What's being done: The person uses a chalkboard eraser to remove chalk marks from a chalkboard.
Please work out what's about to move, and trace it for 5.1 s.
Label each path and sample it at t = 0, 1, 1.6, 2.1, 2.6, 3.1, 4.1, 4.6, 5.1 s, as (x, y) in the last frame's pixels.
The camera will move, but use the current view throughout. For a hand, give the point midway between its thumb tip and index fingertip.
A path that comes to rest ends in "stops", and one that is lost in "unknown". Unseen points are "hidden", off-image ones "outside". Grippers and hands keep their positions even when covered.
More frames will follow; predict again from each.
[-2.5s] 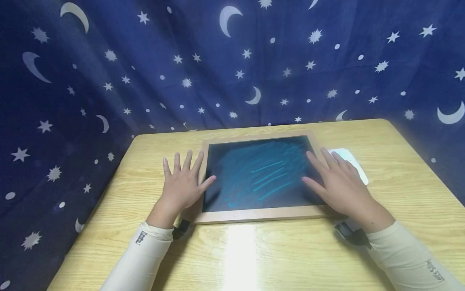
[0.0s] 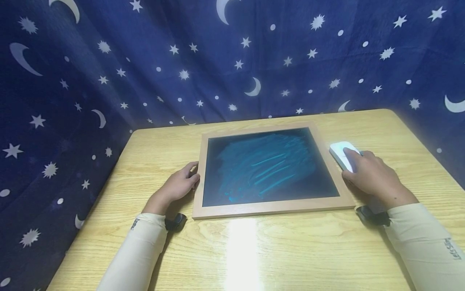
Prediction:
white chalkboard eraser: (348, 157) (345, 152) (333, 152) (322, 161) (319, 167) (319, 167) (317, 169) (307, 177) (294, 190)
right hand: (348, 159) (346, 150) (334, 152) (324, 162) (321, 168) (318, 169) (315, 170) (304, 178) (291, 193)

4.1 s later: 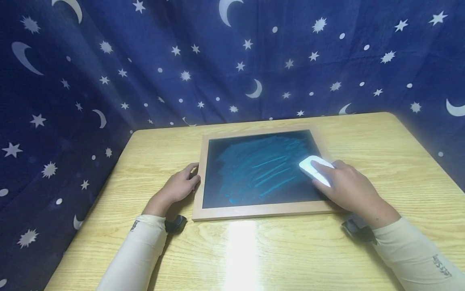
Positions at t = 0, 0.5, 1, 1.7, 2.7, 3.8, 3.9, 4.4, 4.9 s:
white chalkboard eraser: (319, 171) (309, 179) (295, 192) (300, 187) (321, 172) (304, 186) (299, 189) (291, 198) (299, 189)
right hand: (316, 172) (306, 181) (292, 195) (297, 189) (317, 172) (299, 188) (295, 192) (286, 200) (295, 191)

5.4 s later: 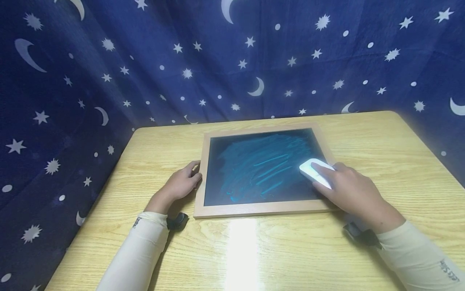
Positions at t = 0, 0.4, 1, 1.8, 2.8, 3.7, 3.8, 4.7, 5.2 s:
white chalkboard eraser: (320, 174) (319, 174) (312, 179) (294, 193) (319, 172) (311, 176) (307, 178) (290, 189) (308, 176)
right hand: (315, 174) (316, 174) (308, 180) (290, 196) (315, 172) (306, 178) (303, 180) (287, 192) (304, 177)

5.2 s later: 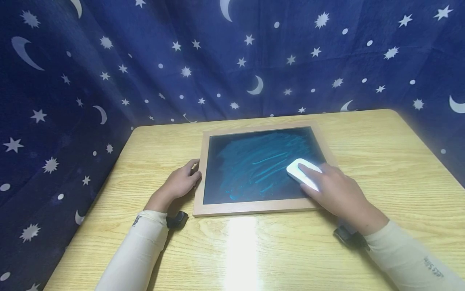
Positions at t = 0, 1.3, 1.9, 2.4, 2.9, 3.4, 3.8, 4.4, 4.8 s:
white chalkboard eraser: (307, 175) (312, 172) (298, 182) (299, 182) (299, 181) (300, 179) (300, 180) (304, 176) (312, 171)
right hand: (303, 176) (308, 174) (294, 184) (295, 183) (295, 183) (297, 181) (297, 180) (301, 177) (310, 172)

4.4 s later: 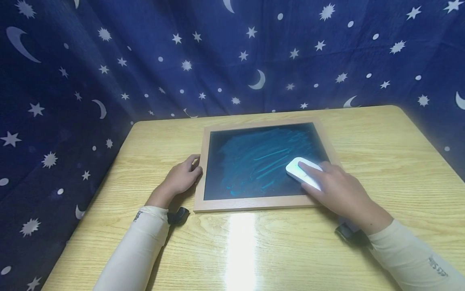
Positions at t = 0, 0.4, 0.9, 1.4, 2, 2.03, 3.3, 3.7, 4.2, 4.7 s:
white chalkboard eraser: (306, 173) (315, 168) (316, 167) (306, 173) (278, 187) (276, 188) (303, 167) (307, 163) (303, 165) (294, 174)
right hand: (303, 174) (312, 169) (313, 168) (302, 176) (273, 192) (272, 192) (299, 168) (304, 163) (300, 168) (290, 176)

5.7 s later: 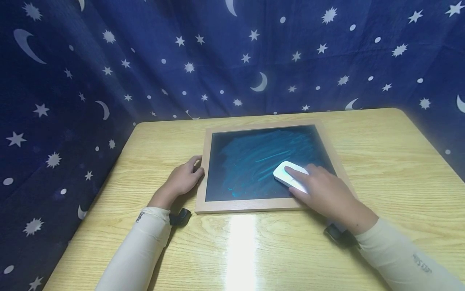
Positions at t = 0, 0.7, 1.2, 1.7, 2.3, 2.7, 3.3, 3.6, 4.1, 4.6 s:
white chalkboard eraser: (294, 177) (304, 168) (302, 170) (294, 176) (285, 185) (286, 183) (312, 164) (313, 164) (292, 172) (271, 182)
right hand: (291, 179) (302, 170) (299, 172) (290, 179) (281, 188) (284, 184) (308, 164) (309, 164) (288, 175) (266, 186)

